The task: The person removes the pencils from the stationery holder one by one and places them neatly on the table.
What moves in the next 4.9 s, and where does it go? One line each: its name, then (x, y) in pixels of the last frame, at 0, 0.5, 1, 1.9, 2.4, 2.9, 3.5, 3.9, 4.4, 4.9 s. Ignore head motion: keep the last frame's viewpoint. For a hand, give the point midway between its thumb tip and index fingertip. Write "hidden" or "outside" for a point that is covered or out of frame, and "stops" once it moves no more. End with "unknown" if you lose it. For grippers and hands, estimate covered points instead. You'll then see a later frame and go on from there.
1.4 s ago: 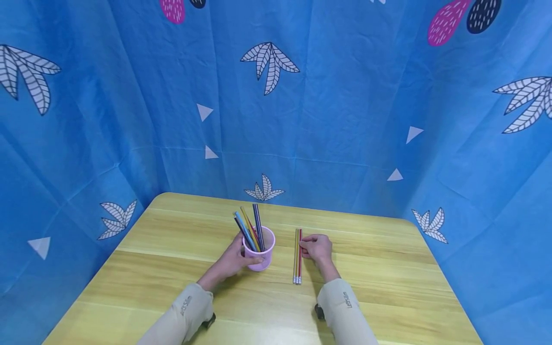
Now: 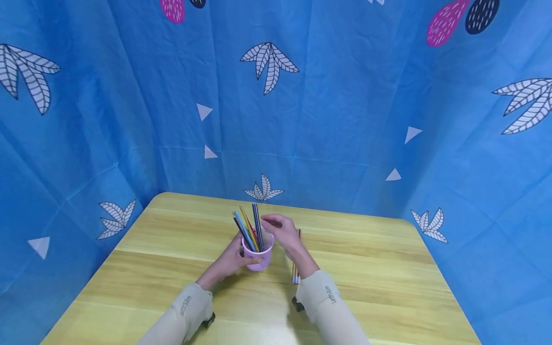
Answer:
dark blue striped pencil: (259, 226) (258, 227) (261, 226) (269, 218) (274, 216) (282, 213) (291, 221) (299, 227) (305, 233) (310, 239)
right hand: (264, 219) (258, 222) (261, 218) (272, 206) (279, 201) (287, 199) (295, 206) (302, 212) (308, 217) (313, 223)

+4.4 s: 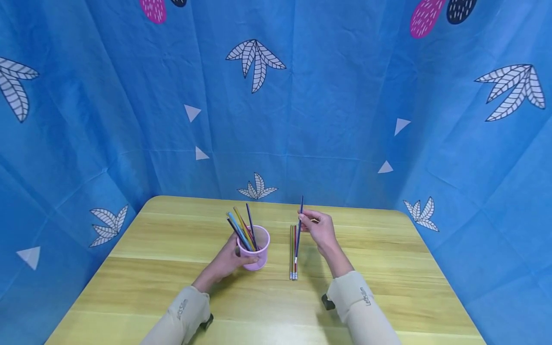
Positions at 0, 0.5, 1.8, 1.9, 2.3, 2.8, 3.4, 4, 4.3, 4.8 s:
dark blue striped pencil: (299, 229) (304, 235) (302, 248) (300, 249) (298, 253) (298, 252) (295, 254) (294, 257) (295, 256) (292, 250)
right hand: (301, 213) (306, 219) (305, 234) (304, 234) (302, 235) (301, 237) (300, 237) (299, 238) (299, 238) (299, 230)

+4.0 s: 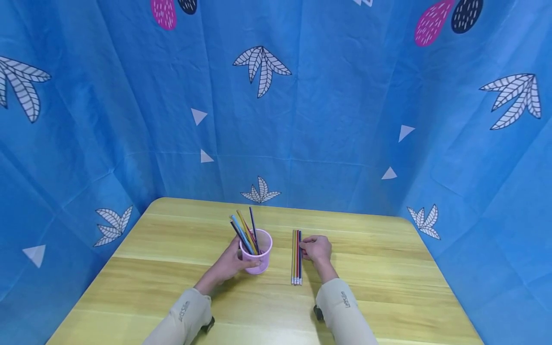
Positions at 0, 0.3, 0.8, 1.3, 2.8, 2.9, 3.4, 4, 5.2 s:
dark navy and white striped pencil: (254, 230) (254, 230) (254, 230) (254, 230) (263, 234) (264, 233) (265, 233) (269, 229) (276, 224)
right hand: (302, 242) (302, 242) (301, 235) (277, 222) (265, 224) (265, 224) (267, 225) (272, 217) (283, 208)

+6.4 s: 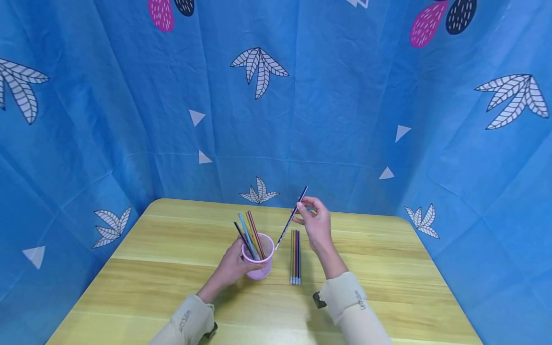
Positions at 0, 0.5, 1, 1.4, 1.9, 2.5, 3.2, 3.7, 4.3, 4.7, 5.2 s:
dark navy and white striped pencil: (292, 218) (302, 222) (311, 227) (313, 234) (311, 241) (307, 251) (306, 254) (304, 255) (300, 257) stops
right hand: (300, 202) (309, 204) (317, 209) (319, 215) (316, 222) (313, 232) (310, 237) (307, 238) (304, 240) stops

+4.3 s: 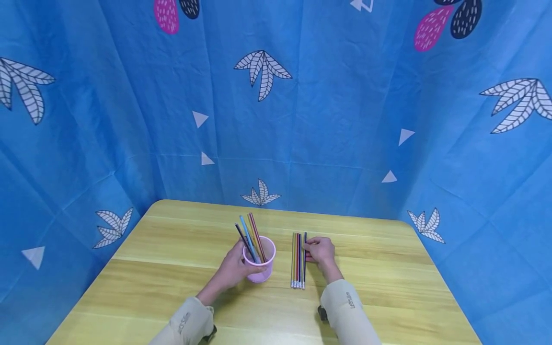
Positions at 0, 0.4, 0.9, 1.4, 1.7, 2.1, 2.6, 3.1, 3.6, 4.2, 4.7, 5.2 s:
red striped pencil: (258, 236) (258, 236) (258, 236) (258, 236) (258, 236) (258, 236) (258, 236) (258, 236) (261, 237) (261, 237) (266, 235) (271, 231)
right hand: (305, 243) (304, 244) (303, 244) (303, 244) (304, 244) (305, 242) (296, 229) (273, 225) (262, 230) (261, 230) (266, 226) (273, 218)

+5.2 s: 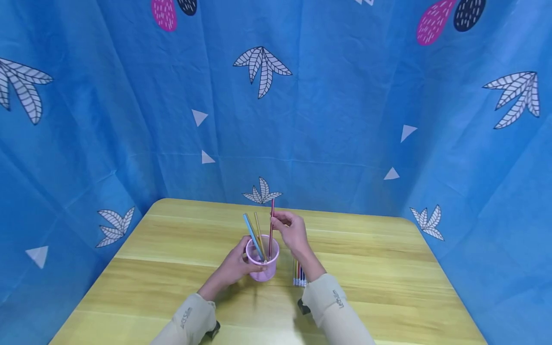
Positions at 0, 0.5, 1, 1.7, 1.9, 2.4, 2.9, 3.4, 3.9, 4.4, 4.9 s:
red striped pencil: (272, 229) (276, 225) (282, 220) (299, 215) (304, 217) (311, 221) (319, 226) (319, 231) (317, 242) (314, 249) (313, 255)
right hand: (273, 216) (280, 210) (288, 205) (305, 201) (309, 202) (316, 207) (323, 212) (323, 217) (320, 227) (318, 234) (316, 239)

